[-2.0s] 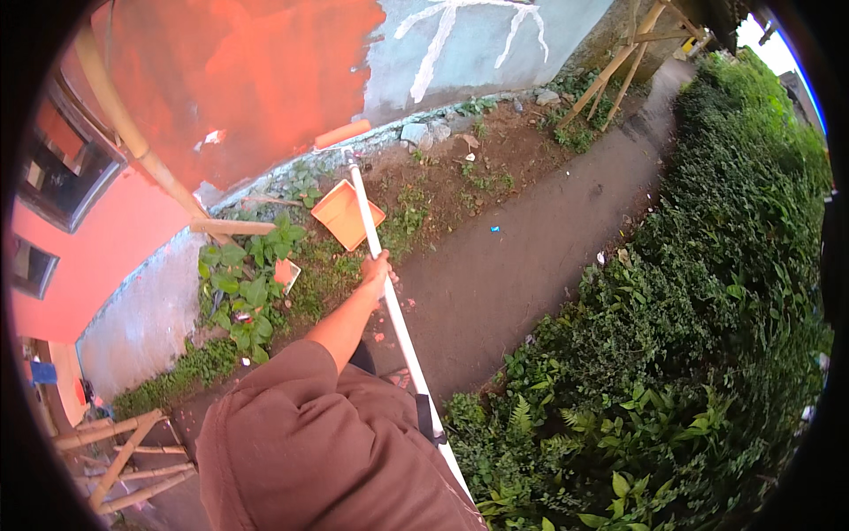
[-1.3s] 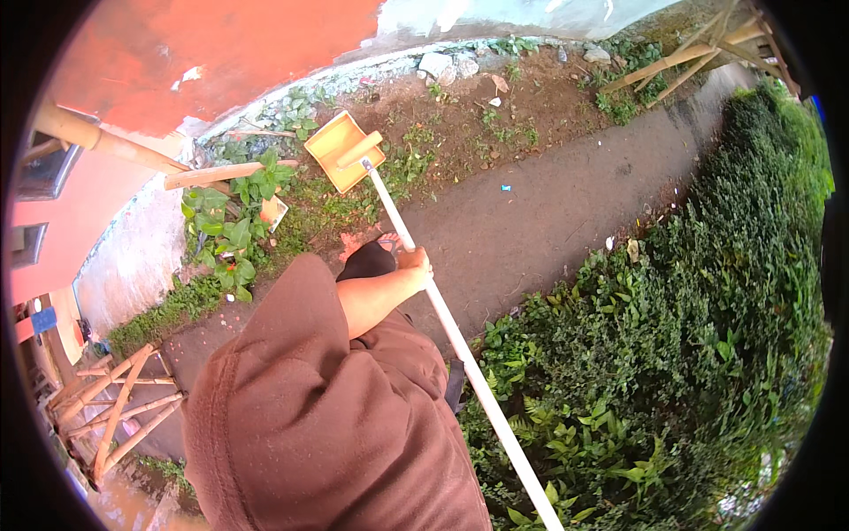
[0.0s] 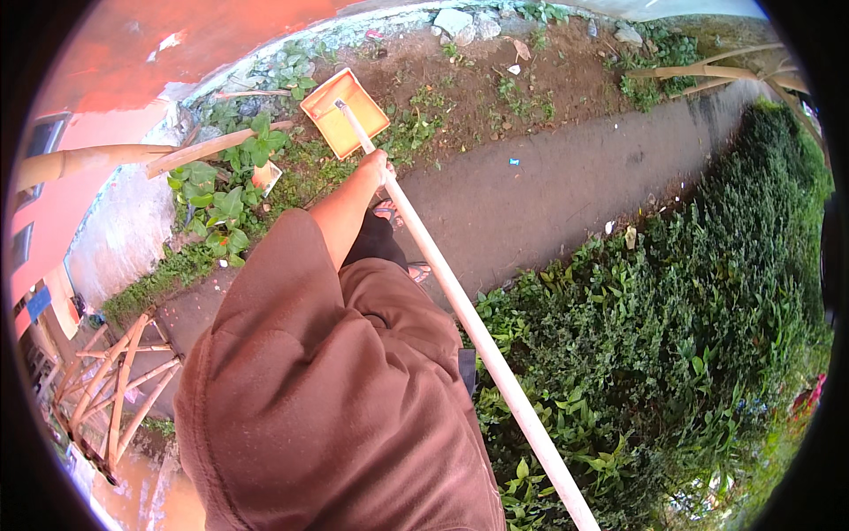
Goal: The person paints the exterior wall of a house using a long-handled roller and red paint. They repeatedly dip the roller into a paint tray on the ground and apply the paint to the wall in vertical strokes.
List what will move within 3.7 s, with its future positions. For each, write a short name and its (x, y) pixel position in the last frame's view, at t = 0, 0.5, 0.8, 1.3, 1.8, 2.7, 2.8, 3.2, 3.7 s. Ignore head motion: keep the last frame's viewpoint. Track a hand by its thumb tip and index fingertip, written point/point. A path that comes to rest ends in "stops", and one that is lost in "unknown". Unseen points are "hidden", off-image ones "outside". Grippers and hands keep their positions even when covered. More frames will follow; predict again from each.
paint roller with long white pole: (418, 231) (422, 251) (424, 243) (427, 230) (421, 246) (441, 273) (442, 278) (450, 293) (459, 304)
left hand: (382, 153)/(384, 159) (399, 186)/(402, 192) (397, 173)/(398, 177) (386, 147)/(386, 151) (389, 164)/(391, 169) (406, 186)/(406, 193) (406, 191)/(405, 197) (412, 199)/(414, 206) (420, 214)/(419, 217)
right hand: outside outside/(638, 528) outside outside outside outside outside outside outside

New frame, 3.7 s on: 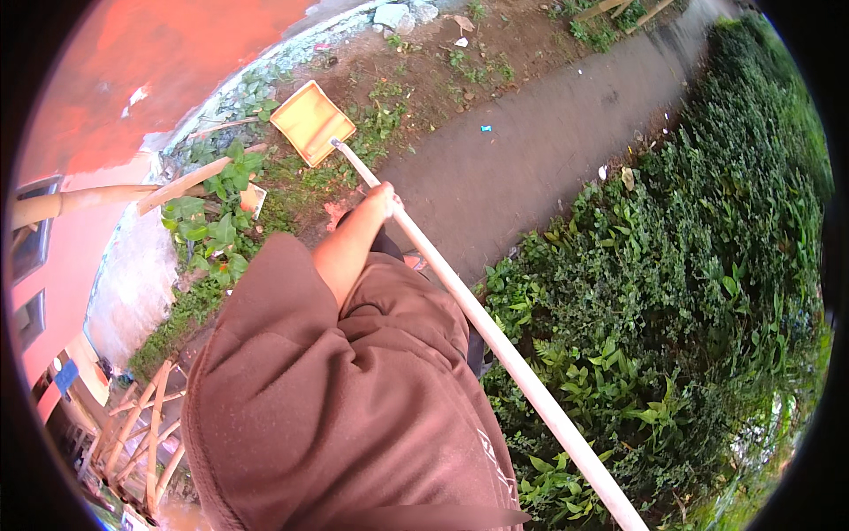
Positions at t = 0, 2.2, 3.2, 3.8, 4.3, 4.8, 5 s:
paint roller with long white pole: (423, 242) outside hidden (585, 2) outside outside outside
left hand: (390, 187)/(390, 191) outside unknown
right hand: outside (520, 377)/(522, 371) (518, 241)/(518, 230) (526, 302)/(526, 299) (521, 299)/(521, 298) (563, 258)/(567, 255) (559, 270)/(564, 268)

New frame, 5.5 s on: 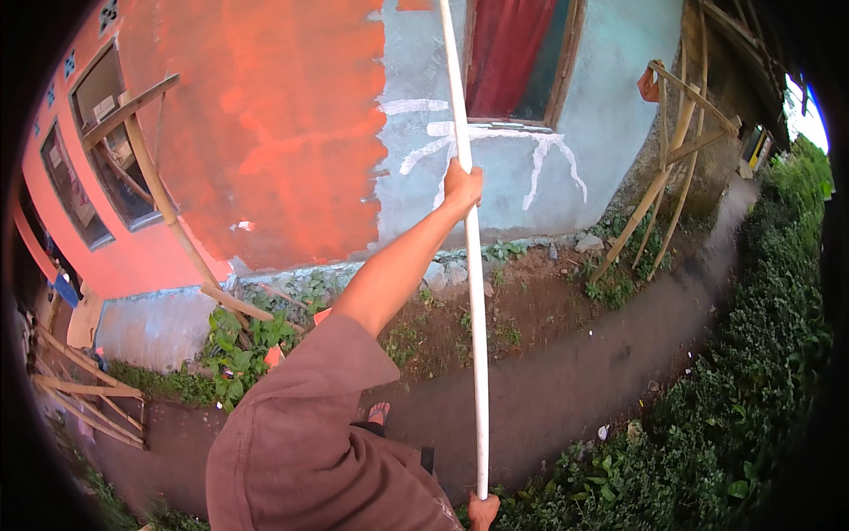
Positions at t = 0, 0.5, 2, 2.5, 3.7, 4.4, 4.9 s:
paint roller with long white pole: (472, 226) (463, 261) (476, 178) (494, 200) (487, 170) (487, 167) (471, 210)
left hand: (475, 172)/(466, 168) (477, 277)/(469, 272) (486, 180)/(473, 174) (498, 159)/(484, 154) (493, 119)/(481, 117) (491, 115)/(479, 113) (481, 215)/(469, 210)
right hand: (473, 495)/(478, 502) outside (491, 496)/(488, 505) (507, 484)/(505, 490) (503, 459)/(501, 464) (500, 458)/(496, 468) (491, 521)/(486, 528)

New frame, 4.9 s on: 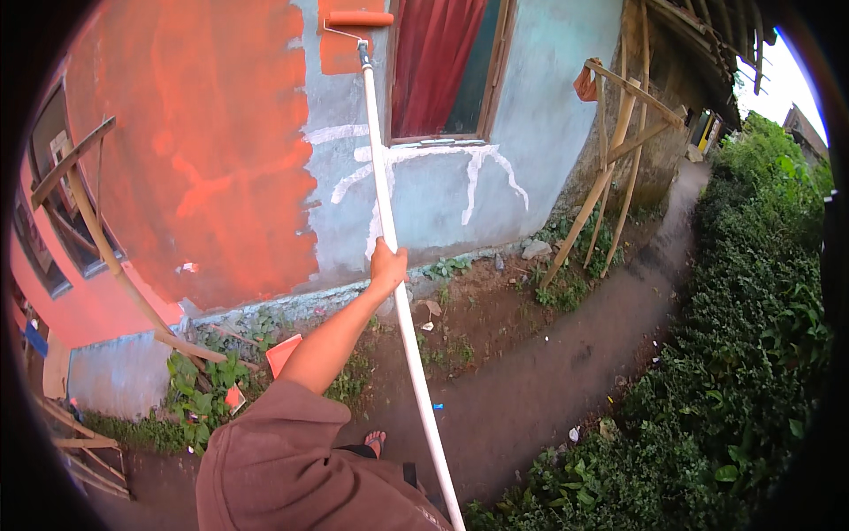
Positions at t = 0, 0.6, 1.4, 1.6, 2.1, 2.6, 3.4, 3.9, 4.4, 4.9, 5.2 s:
paint roller with long white pole: (391, 246) (404, 300) (420, 274) (430, 279) (406, 155) (378, 96) (397, 228) (410, 267) (414, 291) (410, 303) (408, 306)
left hand: (401, 249)/(390, 244) (417, 314)/(404, 309) (435, 284)/(426, 284) (428, 234)/(418, 234) (396, 58)/(387, 58) (373, 19)/(369, 18) (391, 182)/(389, 182) (402, 223)/(400, 222) (407, 255)/(405, 259) (403, 273)/(402, 278) (400, 280)/(399, 286)
right hand: outside outside outside outside (464, 444)/(462, 449) (413, 373)/(420, 384) outside outside outside outside outside

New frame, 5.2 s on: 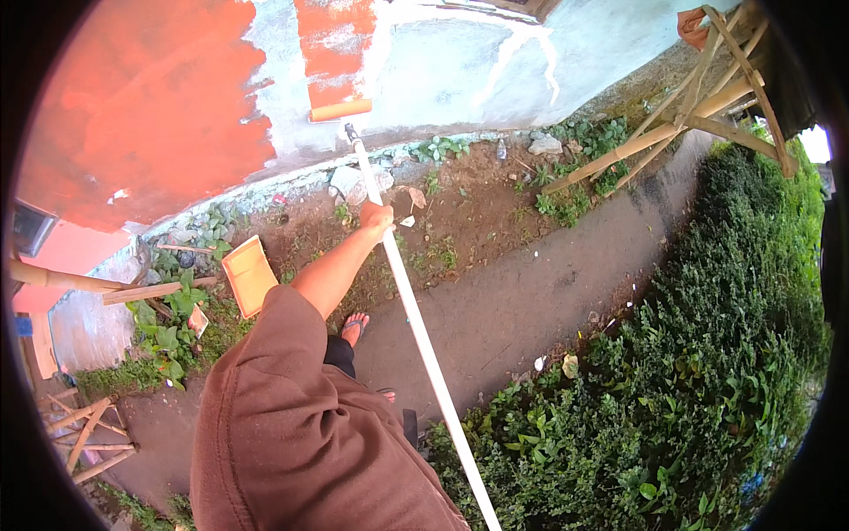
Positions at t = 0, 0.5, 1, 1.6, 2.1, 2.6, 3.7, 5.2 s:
paint roller with long white pole: (397, 263) (387, 268) (411, 250) (467, 79) (411, 160) (402, 181) (422, 207) (384, 162)
left hand: (386, 210)/(384, 214) (378, 217)/(377, 219) (406, 157)/(407, 158) outside (411, 13)/(405, 20) (407, 92)/(402, 96) (458, 5)/outside (385, 9)/(363, 3)
right hand: outside outside (464, 522)/(468, 523) (467, 460)/(471, 461) (450, 488)/(454, 487) (440, 489)/(445, 496) (438, 482)/(441, 477) (432, 426)/(436, 426)

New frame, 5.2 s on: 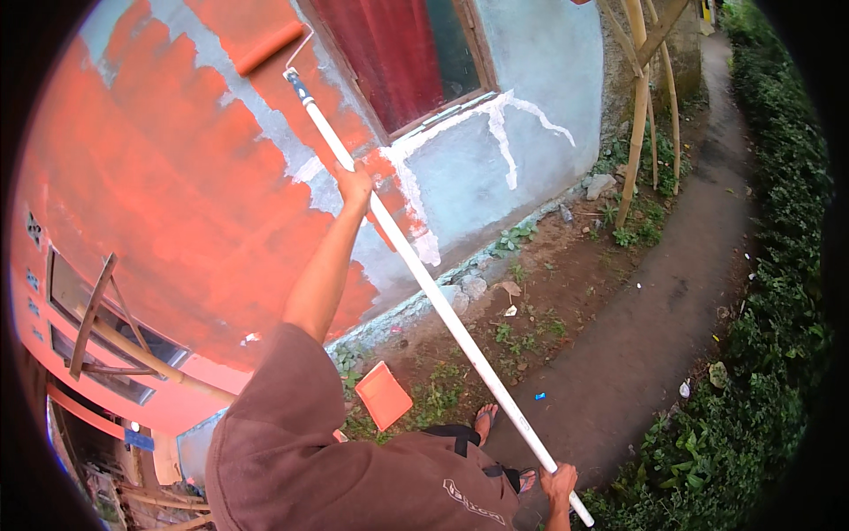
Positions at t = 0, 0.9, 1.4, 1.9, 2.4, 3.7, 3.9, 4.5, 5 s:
paint roller with long white pole: (395, 236) (375, 226) (346, 191) (380, 220) (418, 260) (406, 229) (416, 252) (394, 229) (401, 248)
left hand: (358, 157)/(349, 160) (346, 155)/(336, 152) (316, 108)/(307, 109) (357, 158)/(347, 154) (398, 208)/(386, 204) (373, 166)/(363, 164) (393, 196)/(383, 194) (367, 164)/(358, 163) (379, 190)/(368, 187)
right hand: (544, 468)/(551, 469) (523, 469)/(531, 472) (500, 447)/(509, 451) (530, 477)/(539, 481) (575, 505)/(579, 503) (567, 462)/(577, 468) (568, 495)/(574, 496) (551, 476)/(559, 477) (548, 499)/(553, 498)

